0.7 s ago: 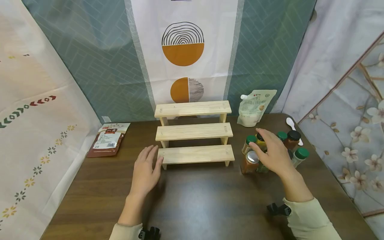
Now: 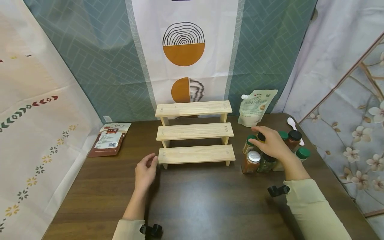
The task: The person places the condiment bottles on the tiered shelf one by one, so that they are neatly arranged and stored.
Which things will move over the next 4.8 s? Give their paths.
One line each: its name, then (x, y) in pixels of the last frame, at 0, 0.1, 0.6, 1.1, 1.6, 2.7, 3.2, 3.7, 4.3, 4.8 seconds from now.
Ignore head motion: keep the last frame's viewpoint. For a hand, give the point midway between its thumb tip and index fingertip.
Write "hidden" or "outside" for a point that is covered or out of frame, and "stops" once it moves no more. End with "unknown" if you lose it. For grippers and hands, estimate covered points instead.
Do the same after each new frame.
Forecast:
green-capped shaker of pale spice: (249, 145) (249, 145) (250, 144) (249, 135) (246, 122) (213, 105) (194, 103) (183, 100) (169, 98) (168, 98)
right hand: (249, 135) (249, 136) (249, 139) (249, 127) (246, 115) (210, 97) (190, 95) (179, 91) (164, 90) (165, 91)

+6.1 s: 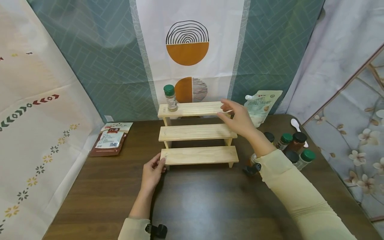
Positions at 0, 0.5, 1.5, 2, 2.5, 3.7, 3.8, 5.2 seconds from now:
black-capped jar of yellow spice: (268, 137) (268, 137) (268, 137) (268, 137) (268, 143) (261, 125) (261, 124) (223, 102)
right hand: (217, 108) (235, 117) (264, 126) (266, 133) (265, 137) (259, 117) (258, 115) (219, 94)

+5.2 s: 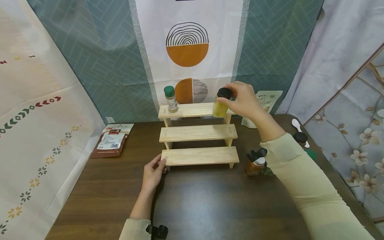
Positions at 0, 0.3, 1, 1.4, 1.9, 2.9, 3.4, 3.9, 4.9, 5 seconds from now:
black-capped jar of yellow spice: (222, 103) (212, 101) (197, 98) stops
right hand: (218, 95) (208, 94) (192, 90) (189, 89) (204, 88) (233, 110) (251, 114) (273, 119) (284, 132) (284, 134)

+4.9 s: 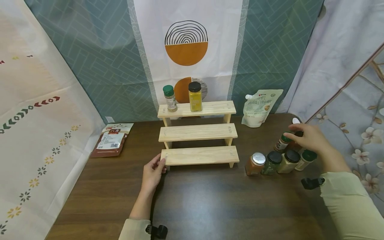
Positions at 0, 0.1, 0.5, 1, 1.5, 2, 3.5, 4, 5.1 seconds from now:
green-capped shaker of reddish-brown spice: (282, 143) (282, 143) (283, 142) (279, 132) (266, 118) (254, 107) (223, 96) stops
right hand: (285, 132) (284, 133) (282, 136) (278, 128) (266, 112) (253, 98) (220, 87) (229, 95) (272, 113)

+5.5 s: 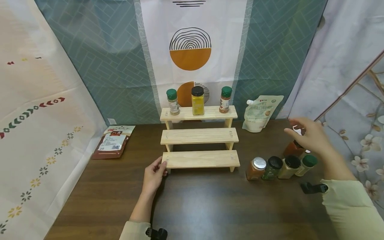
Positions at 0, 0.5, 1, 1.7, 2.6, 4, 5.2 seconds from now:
black-capped jar of red spice: (294, 149) (294, 149) (296, 147) (293, 144) (268, 134) (217, 127) (181, 125)
right hand: (286, 126) (293, 138) (295, 143) (293, 137) (267, 128) (213, 121) (175, 119)

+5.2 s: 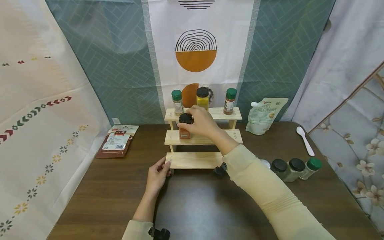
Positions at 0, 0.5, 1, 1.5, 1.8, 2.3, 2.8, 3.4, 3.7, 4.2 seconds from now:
right hand: (179, 119) (171, 119) (183, 122) (205, 127) (217, 128) (232, 135) (245, 144) (255, 157) (256, 164) (256, 168)

